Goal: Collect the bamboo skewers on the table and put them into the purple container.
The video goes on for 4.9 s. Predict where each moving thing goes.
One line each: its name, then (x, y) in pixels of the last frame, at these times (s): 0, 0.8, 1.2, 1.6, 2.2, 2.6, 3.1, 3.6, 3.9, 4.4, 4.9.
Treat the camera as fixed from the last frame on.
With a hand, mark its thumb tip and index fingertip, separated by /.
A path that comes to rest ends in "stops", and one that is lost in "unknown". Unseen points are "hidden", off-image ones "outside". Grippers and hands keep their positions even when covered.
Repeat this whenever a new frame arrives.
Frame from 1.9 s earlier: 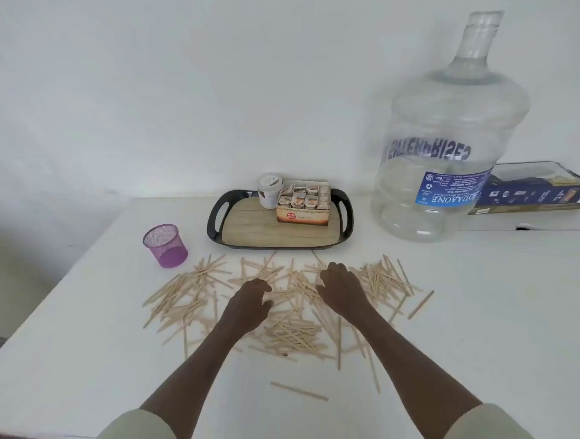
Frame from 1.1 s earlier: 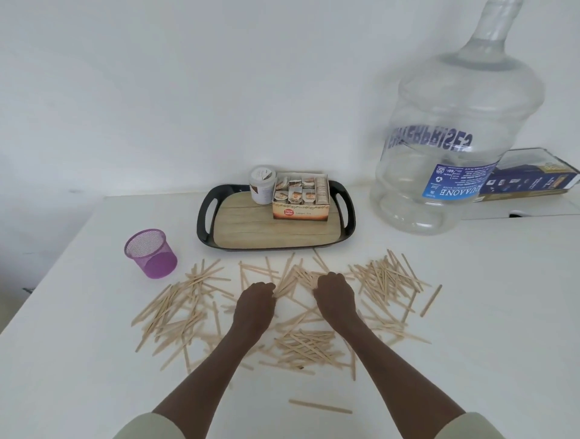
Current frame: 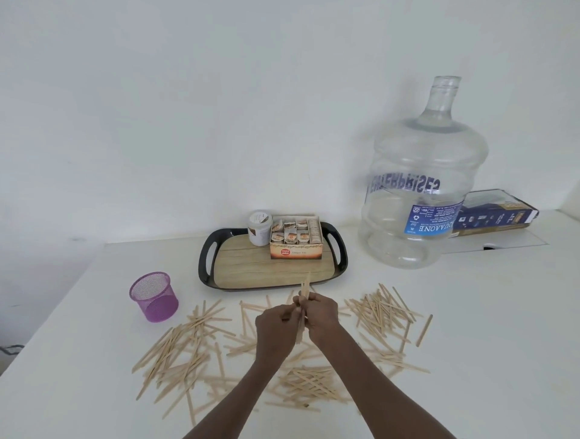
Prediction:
bunch of bamboo skewers: (303, 306) (268, 279) (277, 271) (268, 270) (248, 283) (218, 292) (159, 278) (161, 301) stops
left hand: (294, 307)/(301, 309) (260, 266)/(271, 270) (287, 260)/(289, 274) (279, 265)/(289, 274) (261, 281)/(249, 298) (223, 298)/(215, 301) (172, 328)/(167, 325) (166, 338)/(166, 326) (161, 336)/(159, 324) (176, 348)/(163, 336) (163, 356)/(163, 359)
right hand: (298, 303)/(294, 301) (307, 281)/(292, 289) (292, 271)/(269, 270) (279, 253)/(267, 262) (250, 274)/(244, 272) (228, 268)/(221, 268) (166, 263)/(160, 261) (166, 288)/(162, 291) (169, 276)/(169, 282) (200, 335)/(199, 312) (201, 330)/(214, 318)

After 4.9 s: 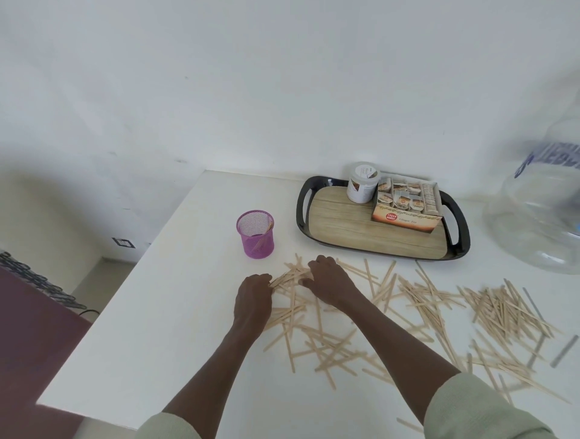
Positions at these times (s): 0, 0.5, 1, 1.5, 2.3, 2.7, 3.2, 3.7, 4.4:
bunch of bamboo skewers: (287, 279) (289, 280) (292, 277) (316, 273) (355, 249) (381, 234) (383, 220) (388, 240) (357, 252)
left hand: (265, 295)/(266, 298) (265, 290)/(272, 293) (276, 280)/(280, 278) (308, 233)/(318, 262) (354, 219)/(363, 229) (401, 235)/(397, 231) (409, 206)/(412, 235) (419, 239)/(422, 260) (373, 257)/(370, 273)
right hand: (300, 279)/(311, 270) (318, 280)/(317, 280) (322, 286)/(330, 283) (323, 271)/(334, 283) (387, 253)/(362, 262) (401, 240)/(372, 235) (412, 246)/(375, 243) (408, 230)/(402, 248) (362, 246)/(358, 240)

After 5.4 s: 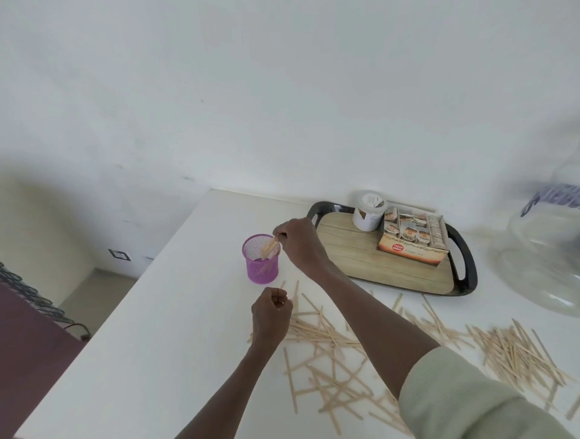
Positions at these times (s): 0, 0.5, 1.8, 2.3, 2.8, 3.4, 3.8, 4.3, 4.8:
bunch of bamboo skewers: (310, 331) (310, 331) (313, 324) (327, 325) (356, 309) (381, 315) (391, 319) (390, 323) (384, 318)
left hand: (288, 302)/(285, 297) (282, 303)/(280, 296) (290, 333)/(294, 330) (292, 322)/(304, 323) (323, 311)/(328, 307) (370, 302)/(391, 322) (380, 305)/(401, 319) (375, 299)/(389, 311) (373, 295)/(387, 303)
right hand: (282, 233)/(276, 231) (279, 245)/(281, 249) (335, 326)/(335, 327) (357, 331)/(362, 337) (367, 321)/(374, 328) (378, 309)/(384, 327) (396, 325)/(398, 336) (411, 339)/(398, 323) (439, 333)/(428, 324)

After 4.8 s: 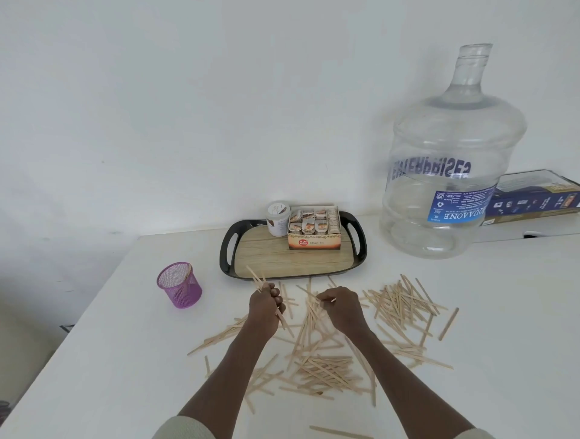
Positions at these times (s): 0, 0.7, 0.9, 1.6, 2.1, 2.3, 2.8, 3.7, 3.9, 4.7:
bunch of bamboo skewers: (270, 300) (284, 278) (285, 264) (285, 266) (271, 266) (258, 272) (234, 284) (182, 273) (184, 278) (183, 281)
left hand: (268, 286)/(277, 288) (278, 262)/(288, 272) (295, 255)/(299, 269) (304, 249)/(304, 267) (288, 265)/(293, 272) (271, 270)/(271, 283) (238, 289)/(232, 299) (217, 307)/(211, 303) (215, 307)/(210, 304) (228, 321)/(227, 313)
right hand: (326, 301)/(319, 297) (303, 287)/(293, 296) (311, 277)/(293, 285) (306, 262)/(281, 260) (285, 252)/(270, 260) (260, 251)/(258, 253) (229, 279)/(222, 283) (188, 257)/(187, 261) (191, 266)/(188, 272) (259, 272)/(264, 282)

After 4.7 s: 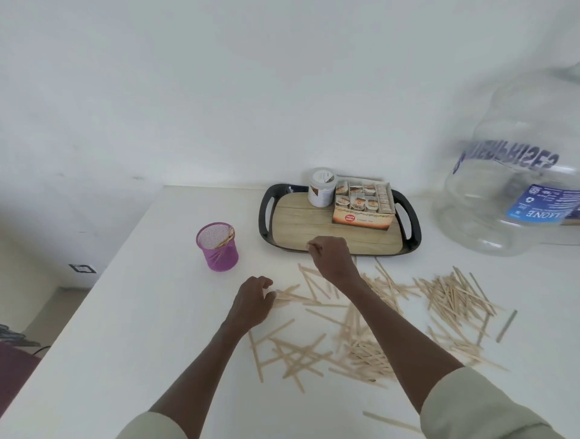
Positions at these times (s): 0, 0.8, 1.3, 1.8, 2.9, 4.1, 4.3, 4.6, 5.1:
bunch of bamboo skewers: (373, 291) (373, 291) (369, 292) (380, 295) (359, 276) (363, 260) (345, 261) (323, 265) (289, 262)
left hand: (272, 292)/(270, 284) (301, 304)/(303, 292) (303, 294)/(309, 296) (338, 290)/(348, 290) (341, 259)/(358, 262) (387, 266)/(390, 277) (368, 269)/(370, 276) (336, 273)/(333, 282) (291, 265)/(291, 262)
right hand: (315, 247)/(320, 259) (350, 303)/(375, 299) (378, 300)/(376, 301) (381, 293)/(394, 291) (375, 289)/(362, 292) (384, 254)/(377, 264) (371, 236)/(358, 241) (331, 258)/(325, 254) (301, 256)/(289, 259)

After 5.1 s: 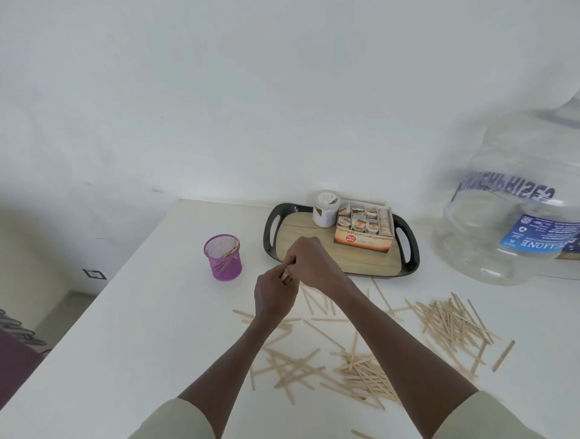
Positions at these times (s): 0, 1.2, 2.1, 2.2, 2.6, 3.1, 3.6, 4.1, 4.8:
bunch of bamboo skewers: (286, 274) (228, 253) stops
bunch of bamboo skewers: (365, 319) (365, 319) (365, 319) (364, 313) (361, 306) (363, 309) (362, 298) (338, 292) (329, 284)
small bunch of bamboo skewers: (272, 321) (272, 321) (284, 320) (284, 320) (288, 318) (298, 303) (329, 296) hidden hidden
left hand: (288, 276)/(288, 273) (255, 301)/(258, 296) (281, 332)/(280, 316) (280, 327)/(281, 320) (278, 316)/(279, 321) (287, 308)/(294, 307) (327, 284)/(338, 294) (344, 270)/(363, 278) (322, 263)/(337, 270)
right hand: (298, 267)/(286, 270) (251, 239)/(249, 249) (349, 324)/(376, 319) (353, 322)/(372, 317) (372, 319)/(377, 317) (380, 319)/(380, 320) (369, 297)/(383, 298) (351, 283)/(351, 294) (359, 277)/(349, 289)

